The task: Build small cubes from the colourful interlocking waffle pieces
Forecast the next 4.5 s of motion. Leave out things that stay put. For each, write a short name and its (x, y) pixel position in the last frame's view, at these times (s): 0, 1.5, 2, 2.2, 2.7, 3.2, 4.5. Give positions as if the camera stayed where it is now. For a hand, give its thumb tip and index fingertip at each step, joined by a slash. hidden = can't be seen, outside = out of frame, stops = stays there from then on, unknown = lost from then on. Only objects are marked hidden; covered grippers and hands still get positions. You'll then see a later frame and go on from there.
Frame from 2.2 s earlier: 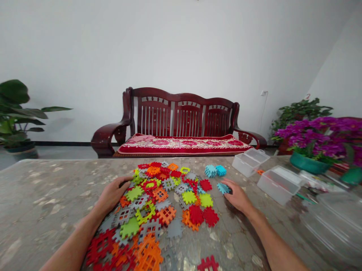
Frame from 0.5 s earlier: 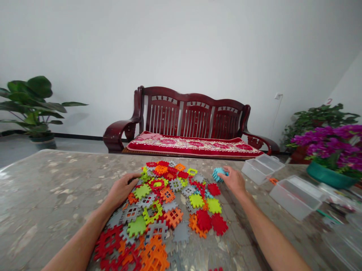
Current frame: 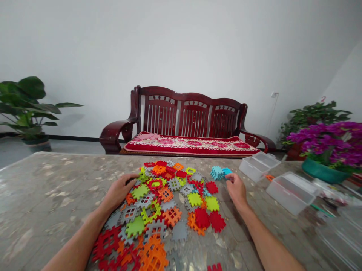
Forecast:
right hand: (228, 180)/(225, 176) (225, 184)/(221, 177) (209, 187)/(205, 183) (203, 190)/(196, 184) (202, 192)/(194, 189) (179, 190)/(172, 176) (189, 187)/(184, 185)

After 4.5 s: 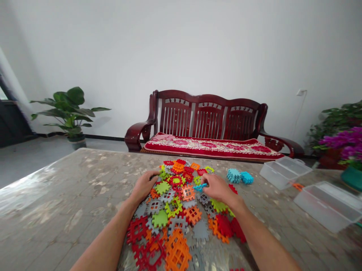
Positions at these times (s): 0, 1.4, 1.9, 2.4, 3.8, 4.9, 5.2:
blue open-frame waffle piece: (200, 187) (192, 182) (224, 186) (250, 203) (248, 191) (246, 173) (247, 174)
right hand: (207, 188)/(202, 185) (198, 187)/(194, 186) (227, 181)/(226, 183) (256, 194)/(252, 189) (250, 197)/(249, 187) (247, 176)/(251, 170) (247, 177)/(251, 171)

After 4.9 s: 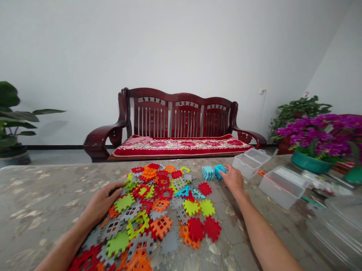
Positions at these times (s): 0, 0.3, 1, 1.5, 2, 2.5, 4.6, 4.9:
pile of colourful waffle pieces: (147, 215) (147, 215) (147, 215) (147, 215) (151, 216) (148, 211) (156, 207) (155, 208)
left hand: (124, 188)/(126, 186) (123, 189)/(125, 186) (124, 187)/(126, 184) (115, 194)/(122, 177) outside/(178, 242) (167, 210)/(174, 197) (157, 166)/(153, 164) (157, 169)/(158, 168)
right hand: (221, 171)/(224, 165) (221, 172)/(224, 166) (221, 171)/(224, 167) (204, 214)/(205, 193) (195, 208)/(196, 193) (199, 191)/(194, 186) (176, 185)/(175, 177) (177, 185)/(178, 173)

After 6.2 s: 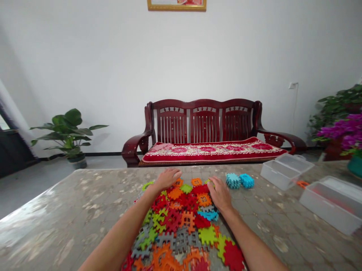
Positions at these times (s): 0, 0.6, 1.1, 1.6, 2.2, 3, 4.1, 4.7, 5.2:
pile of colourful waffle pieces: (181, 222) (178, 227) (179, 228) (183, 229) (181, 228) (179, 220) (179, 216) (174, 216) (174, 216)
right hand: (210, 183)/(208, 179) (209, 183)/(206, 182) (209, 184)/(206, 184) (218, 190)/(215, 185) (205, 243)/(205, 212) (216, 194)/(212, 188) (227, 202)/(221, 196) (222, 205)/(214, 191) (213, 200)/(205, 194)

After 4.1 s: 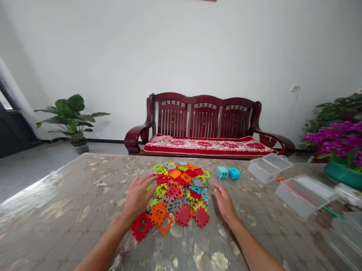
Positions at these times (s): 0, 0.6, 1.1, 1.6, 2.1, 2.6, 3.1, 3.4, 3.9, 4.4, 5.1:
grey waffle piece: hidden hidden hidden (219, 186) (219, 186) (221, 188) (240, 190) (242, 189) (242, 186) (238, 182) (235, 180)
left hand: (155, 186)/(157, 178) (133, 185)/(134, 181) (132, 184)/(135, 179) stops
right hand: (214, 189)/(211, 184) (210, 191)/(205, 179) (203, 186)/(197, 182) (226, 183)/(223, 179) (221, 190)/(220, 180) (225, 193)/(221, 182) (241, 193)/(243, 185) (242, 192)/(244, 185) (242, 189)/(245, 182) (238, 184)/(241, 179) (235, 183)/(238, 179)

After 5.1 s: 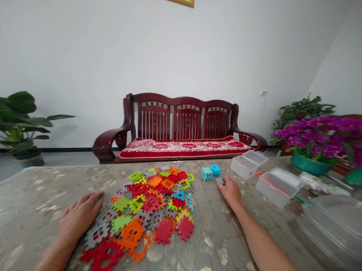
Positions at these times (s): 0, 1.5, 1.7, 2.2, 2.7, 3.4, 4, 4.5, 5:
lime green open-frame waffle piece: hidden hidden hidden hidden (186, 184) (186, 184) (197, 183) (192, 188) (192, 188)
right hand: (219, 183)/(222, 179) (216, 185)/(218, 180) (220, 183)/(223, 178) (217, 178)/(219, 175) (220, 183)/(220, 178) (192, 191)/(189, 179) (208, 192)/(199, 184) (200, 192)/(197, 184) (219, 180)/(223, 172)

